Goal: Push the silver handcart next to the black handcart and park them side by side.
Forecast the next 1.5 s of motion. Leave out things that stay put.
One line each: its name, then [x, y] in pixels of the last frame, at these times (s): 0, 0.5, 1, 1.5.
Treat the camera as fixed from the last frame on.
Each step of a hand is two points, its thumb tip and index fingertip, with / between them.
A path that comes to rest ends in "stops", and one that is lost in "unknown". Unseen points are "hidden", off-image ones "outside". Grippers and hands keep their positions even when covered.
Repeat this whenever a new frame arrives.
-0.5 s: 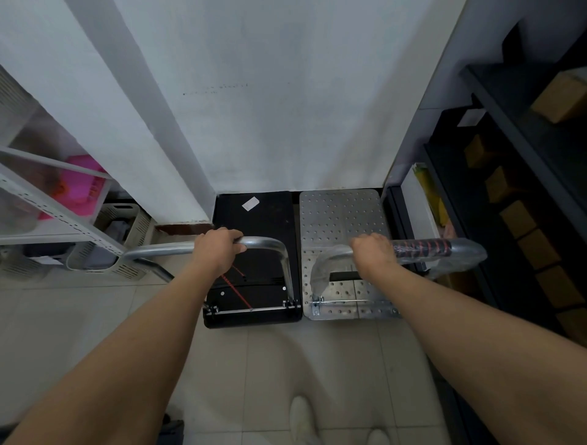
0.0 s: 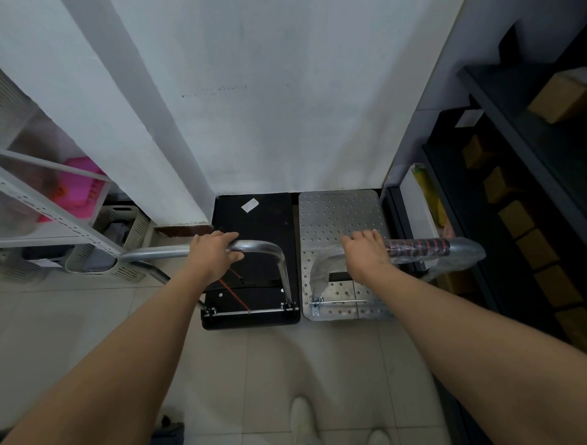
left hand: [241, 250]/[235, 231] [241, 250]/[233, 228] [230, 253]/[219, 228] [229, 251]/[215, 223]
right hand: [360, 259]/[345, 234] [344, 257]/[329, 233] [307, 252]/[304, 233] [300, 252]/[299, 231]

